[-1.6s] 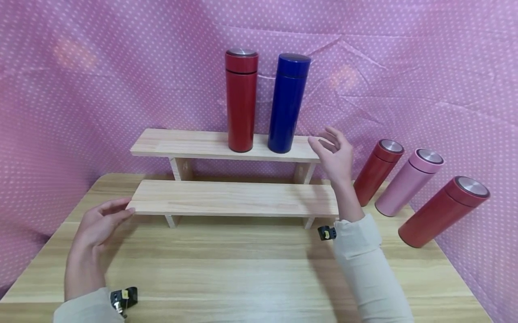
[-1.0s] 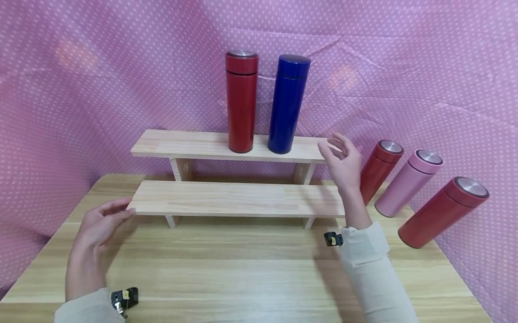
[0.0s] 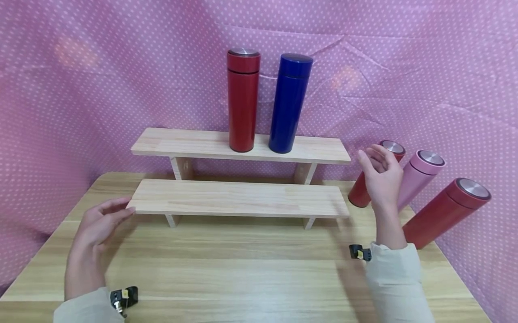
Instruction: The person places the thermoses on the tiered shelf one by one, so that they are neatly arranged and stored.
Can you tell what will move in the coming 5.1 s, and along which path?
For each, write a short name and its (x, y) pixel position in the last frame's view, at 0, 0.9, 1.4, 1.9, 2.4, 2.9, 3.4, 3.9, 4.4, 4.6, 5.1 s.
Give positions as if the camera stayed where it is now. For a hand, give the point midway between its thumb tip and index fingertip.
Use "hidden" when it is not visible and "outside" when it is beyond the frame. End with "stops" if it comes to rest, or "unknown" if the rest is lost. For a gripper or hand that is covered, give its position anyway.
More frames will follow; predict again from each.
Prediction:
right hand: (360, 148) (412, 154) (445, 157) (476, 161) (482, 169) (477, 181) (457, 198) (442, 208) (429, 218) (425, 220) (417, 224)

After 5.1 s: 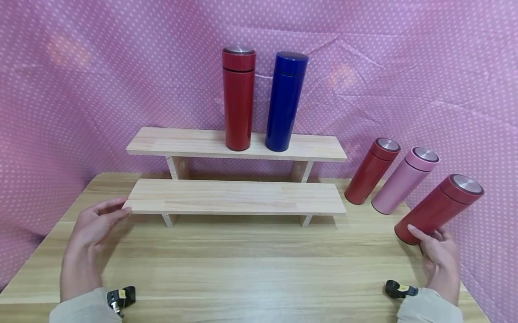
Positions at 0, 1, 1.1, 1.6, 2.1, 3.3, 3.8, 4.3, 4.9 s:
red thermos: (438, 209) (439, 209) (439, 208) (441, 199) (435, 196) (425, 177) (416, 168) (411, 161) (413, 152)
right hand: (412, 221) (411, 222) (412, 221) (408, 215) (401, 211) (389, 192) (379, 185) (373, 177) (372, 167)

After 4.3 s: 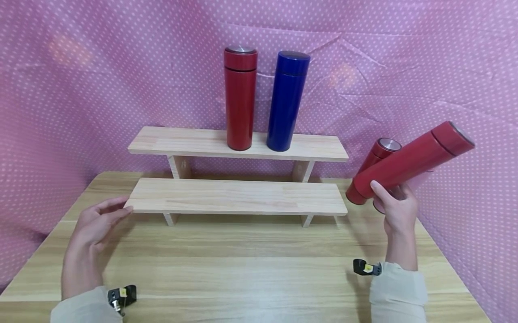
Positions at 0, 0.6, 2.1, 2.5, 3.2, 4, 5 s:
red thermos: (413, 161) (415, 151) (391, 121) (379, 115) (360, 107) (342, 103) (332, 103)
right hand: (375, 177) (373, 167) (353, 141) (346, 135) (331, 130) (319, 128) (315, 127)

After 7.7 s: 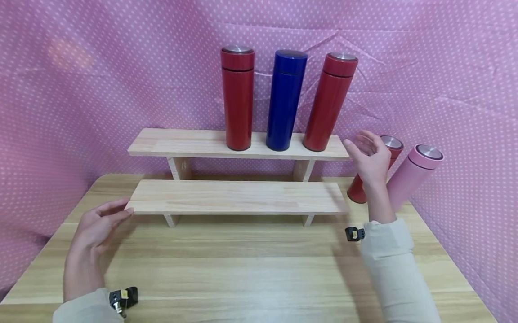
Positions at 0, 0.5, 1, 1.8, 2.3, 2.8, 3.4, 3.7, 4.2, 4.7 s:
right hand: (348, 136) (361, 141) (376, 145) (402, 159) (412, 168) (418, 178) (406, 188) (398, 191) (393, 197) (392, 196)

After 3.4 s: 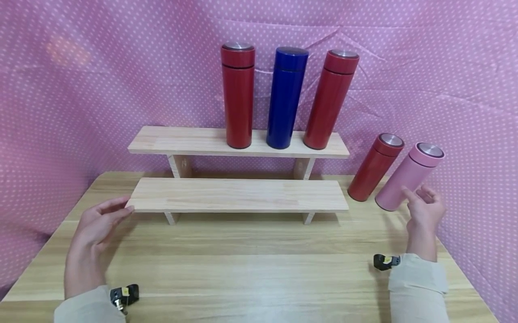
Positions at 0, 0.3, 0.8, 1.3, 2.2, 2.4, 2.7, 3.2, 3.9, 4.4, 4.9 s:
pink thermos: (410, 177) (410, 177) (410, 177) (410, 177) (410, 176) (410, 176) (413, 177) (424, 174) (430, 169) (431, 167) (428, 162)
right hand: (406, 187) (399, 189) (393, 195) (392, 195) (389, 190) (389, 190) (391, 190) (396, 189) (395, 185) (393, 184) (389, 180)

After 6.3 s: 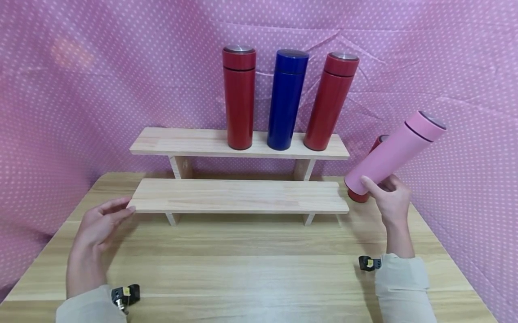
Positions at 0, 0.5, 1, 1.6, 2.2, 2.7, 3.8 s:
pink thermos: (394, 153) (384, 151) (374, 151) (358, 151) (343, 153) (329, 156) (311, 159)
right hand: (363, 176) (354, 174) (346, 174) (333, 176) (322, 179) (312, 180) (297, 181)

